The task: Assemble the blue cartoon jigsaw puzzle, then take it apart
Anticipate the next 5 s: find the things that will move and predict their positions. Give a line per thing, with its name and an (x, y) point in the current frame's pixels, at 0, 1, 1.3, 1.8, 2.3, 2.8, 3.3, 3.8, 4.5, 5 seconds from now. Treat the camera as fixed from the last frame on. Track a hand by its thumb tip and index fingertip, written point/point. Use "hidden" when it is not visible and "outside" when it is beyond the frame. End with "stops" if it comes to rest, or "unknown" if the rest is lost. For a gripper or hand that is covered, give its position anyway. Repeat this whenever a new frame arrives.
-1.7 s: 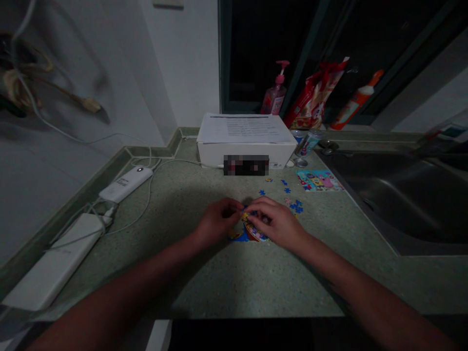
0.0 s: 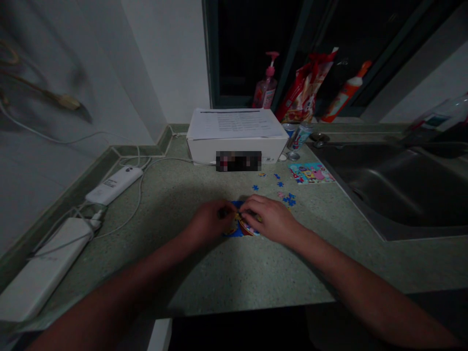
yellow puzzle piece: (237, 215) (237, 213) (235, 215) (235, 218) (232, 221) stops
left hand: (231, 215)/(236, 215) (231, 213)/(234, 212) (231, 214)/(233, 212) (230, 215)/(233, 211) (218, 217)/(218, 219) (219, 218)/(219, 218) (220, 219)/(221, 217) stops
right hand: (245, 214)/(241, 214) (243, 214)/(241, 215) (242, 217)/(235, 214) (240, 221)/(237, 218) (237, 224)/(235, 222) (237, 225)/(234, 222) (235, 227)/(234, 223) (236, 224)/(234, 224) (233, 226)/(233, 225) (232, 226)/(235, 225)

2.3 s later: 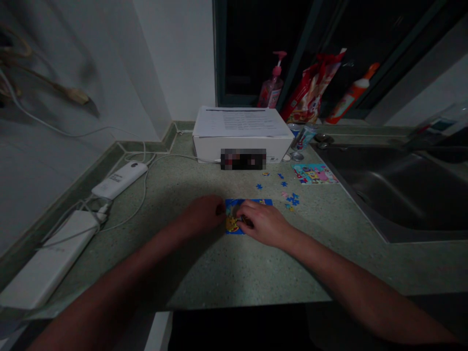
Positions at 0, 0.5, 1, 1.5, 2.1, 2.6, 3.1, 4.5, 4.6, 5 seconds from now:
left hand: (222, 215)/(222, 217) (222, 216)/(223, 216) (224, 217)/(224, 215) (225, 218)/(226, 216) (227, 219)/(226, 216) (225, 219)/(225, 216) (225, 218)/(226, 216) (206, 173)/(209, 185) (211, 177)/(214, 190) (216, 182)/(219, 192)
right hand: (241, 222)/(239, 220) (240, 223)/(238, 220) (239, 225)/(238, 221) (240, 222)/(237, 222) (237, 224)/(236, 223) (235, 224)/(238, 223) (237, 221)/(237, 224) (294, 207)/(284, 202) (294, 210)/(283, 204) (294, 209)/(290, 208)

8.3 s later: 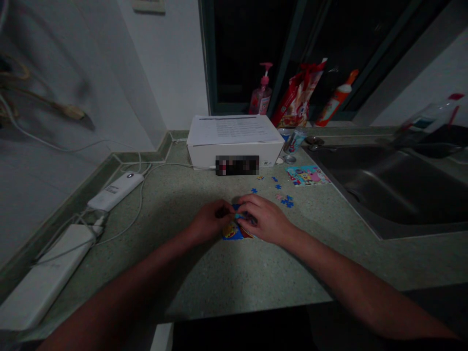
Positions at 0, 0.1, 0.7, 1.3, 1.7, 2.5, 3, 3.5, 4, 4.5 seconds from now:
light blue and green puzzle piece: (237, 215) (237, 216) (236, 212) (234, 214) (231, 215) (228, 217) stops
left hand: (232, 216)/(233, 216) (233, 216)/(233, 214) (232, 218)/(233, 211) (230, 210)/(229, 212) (224, 204)/(224, 205) (218, 214)/(219, 214) (218, 222)/(219, 222) stops
right hand: (240, 219)/(238, 216) (239, 221)/(239, 217) (240, 214)/(236, 210) (237, 220)/(233, 211) (236, 223)/(230, 216) (234, 223)/(233, 222) (231, 222)/(229, 219) (231, 222)/(230, 222) stops

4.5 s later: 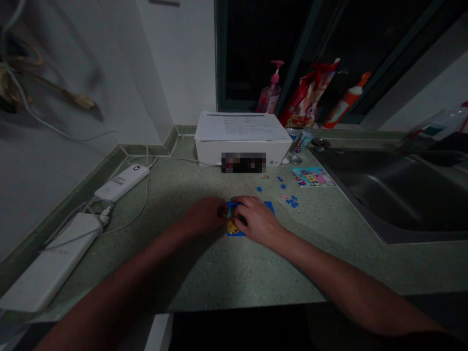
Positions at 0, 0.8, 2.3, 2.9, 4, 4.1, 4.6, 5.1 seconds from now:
left hand: (223, 219)/(224, 216) (223, 219)/(223, 217) (232, 234)/(236, 228) (232, 233)/(237, 229) (214, 191)/(213, 199) (216, 193)/(215, 200) (220, 198)/(219, 204) (221, 199)/(220, 205)
right hand: (235, 219)/(236, 220) (234, 217)/(234, 219) (243, 246)/(236, 231) (243, 242)/(234, 230) (288, 189)/(284, 189) (286, 193)/(284, 190) (285, 197)/(284, 196) (284, 196)/(277, 196)

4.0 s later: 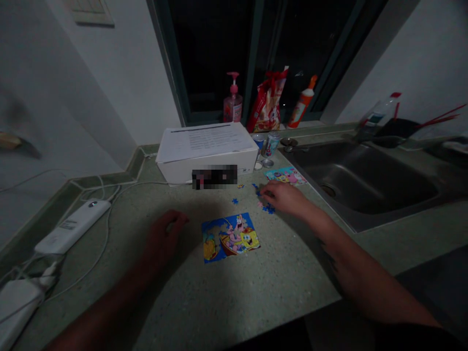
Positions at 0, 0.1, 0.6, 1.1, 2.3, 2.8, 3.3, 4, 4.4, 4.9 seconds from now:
pink puzzle piece: hidden hidden (259, 205) (256, 203) (239, 216) (215, 241) (214, 242) (216, 245) stops
left hand: (184, 216)/(186, 224) (187, 218)/(188, 224) (192, 223)/(192, 229) (192, 224)/(194, 230) (197, 229)/(198, 232) (214, 245)/(216, 247) (213, 243)/(213, 248) (215, 245)/(216, 248) stops
right hand: (264, 196)/(260, 197) (262, 201)/(260, 197) (263, 204)/(262, 203) (260, 204)/(254, 204) (242, 214)/(238, 216) (218, 243)/(221, 242) (224, 243)/(217, 239) (225, 245)/(218, 240) (222, 250)/(221, 244) (224, 246)/(221, 240)

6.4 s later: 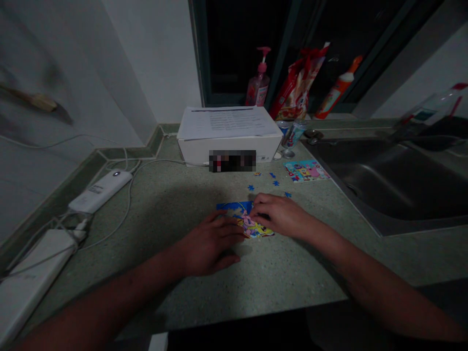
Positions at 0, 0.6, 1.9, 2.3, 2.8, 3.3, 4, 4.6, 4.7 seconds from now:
dark blue puzzle piece: hidden hidden (284, 199) (284, 199) (283, 197) (282, 198) (252, 205) (270, 192) (274, 192)
left hand: (239, 260)/(250, 243) (232, 240)/(240, 231) (230, 233)/(238, 229) (230, 233)/(237, 229) (230, 234)/(238, 231) (230, 234)/(238, 230) (229, 229)/(233, 227) stops
right hand: (253, 217)/(251, 220) (270, 197)/(266, 197) (292, 197)/(287, 195) (289, 189)/(281, 188) (285, 200)/(282, 198) (286, 200)/(282, 200) (254, 208)/(247, 203) (272, 192)/(267, 193) (274, 187)/(270, 188)

